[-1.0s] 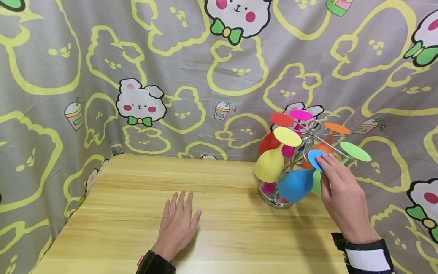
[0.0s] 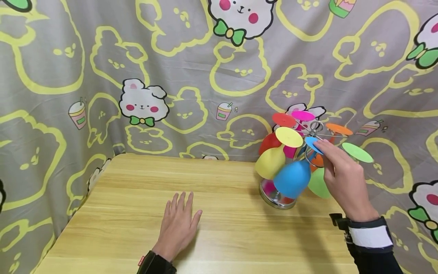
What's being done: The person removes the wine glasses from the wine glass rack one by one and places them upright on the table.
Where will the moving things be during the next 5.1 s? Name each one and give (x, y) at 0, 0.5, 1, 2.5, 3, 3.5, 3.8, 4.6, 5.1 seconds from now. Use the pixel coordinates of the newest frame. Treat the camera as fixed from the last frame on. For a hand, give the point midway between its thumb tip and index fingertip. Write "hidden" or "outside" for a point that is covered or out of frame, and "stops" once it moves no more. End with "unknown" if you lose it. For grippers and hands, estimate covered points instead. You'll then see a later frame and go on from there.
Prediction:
blue plastic wine glass: (297, 174) (308, 174) (320, 193) (252, 196) (227, 198) (226, 197) (217, 188) (165, 178) (142, 182)
right hand: (325, 148) (336, 149) (357, 163) (258, 211) (231, 214) (230, 212) (230, 209) (255, 213) (260, 217)

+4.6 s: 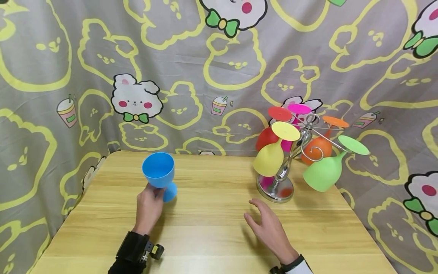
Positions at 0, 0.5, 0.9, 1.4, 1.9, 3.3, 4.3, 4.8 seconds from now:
blue plastic wine glass: (160, 175) (137, 179) (125, 176) (115, 166) stops
left hand: (166, 188) (144, 193) (133, 188) (123, 179) (122, 177) (178, 201) (185, 203) (190, 205)
right hand: (252, 208) (256, 212) (256, 212) (257, 213) (257, 212) (251, 204) (284, 160) (286, 141)

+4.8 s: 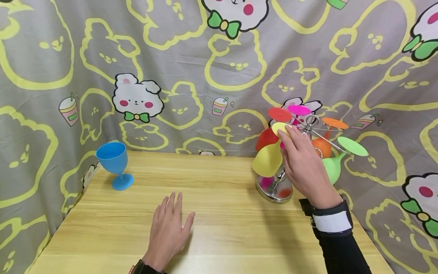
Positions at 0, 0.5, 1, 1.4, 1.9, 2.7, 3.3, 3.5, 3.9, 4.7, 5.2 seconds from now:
yellow plastic wine glass: (270, 155) (268, 155) (262, 153) (261, 143) (275, 148) (253, 188) (225, 202) (222, 198) (220, 195) (215, 194) (193, 184)
right hand: (286, 142) (288, 139) (282, 129) (286, 118) (299, 122) (287, 152) (254, 194) (247, 201) (234, 207) (225, 209) (226, 209)

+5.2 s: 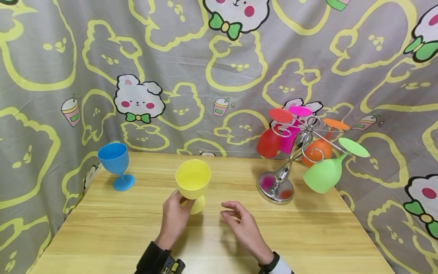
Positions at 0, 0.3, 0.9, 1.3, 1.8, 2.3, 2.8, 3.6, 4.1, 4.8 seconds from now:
yellow plastic wine glass: (194, 185) (176, 181) (157, 179) (149, 172) (142, 164) stops
left hand: (199, 195) (181, 192) (162, 190) (156, 184) (150, 176) (149, 174) (151, 185) (189, 201) (192, 203) (194, 204)
right hand: (227, 209) (237, 208) (253, 213) (253, 214) (254, 214) (256, 214) (254, 206) (245, 202) (259, 198) (361, 152)

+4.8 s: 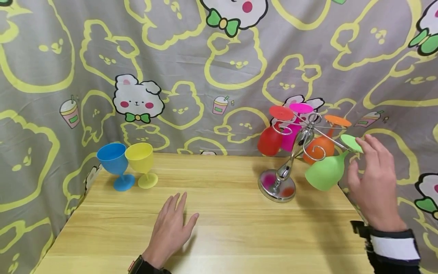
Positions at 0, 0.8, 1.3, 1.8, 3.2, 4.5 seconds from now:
green plastic wine glass: (329, 168) (329, 174) (318, 162) (322, 152) (303, 199) (245, 197)
right hand: (363, 150) (362, 148) (350, 136) (356, 129) (348, 168) (254, 214)

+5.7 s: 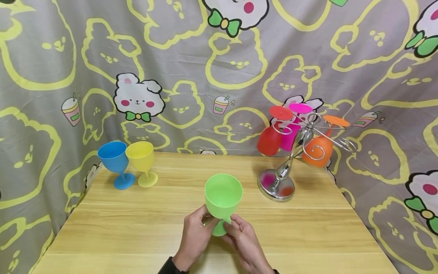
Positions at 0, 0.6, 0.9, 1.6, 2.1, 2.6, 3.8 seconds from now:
green plastic wine glass: (223, 202) (211, 197) (198, 200) (161, 201) (133, 199) (117, 195) (103, 183)
left hand: (227, 214) (217, 209) (202, 209) (167, 213) (142, 211) (130, 207) (117, 196)
right hand: (228, 220) (232, 217) (246, 210) (262, 216) (265, 217) stops

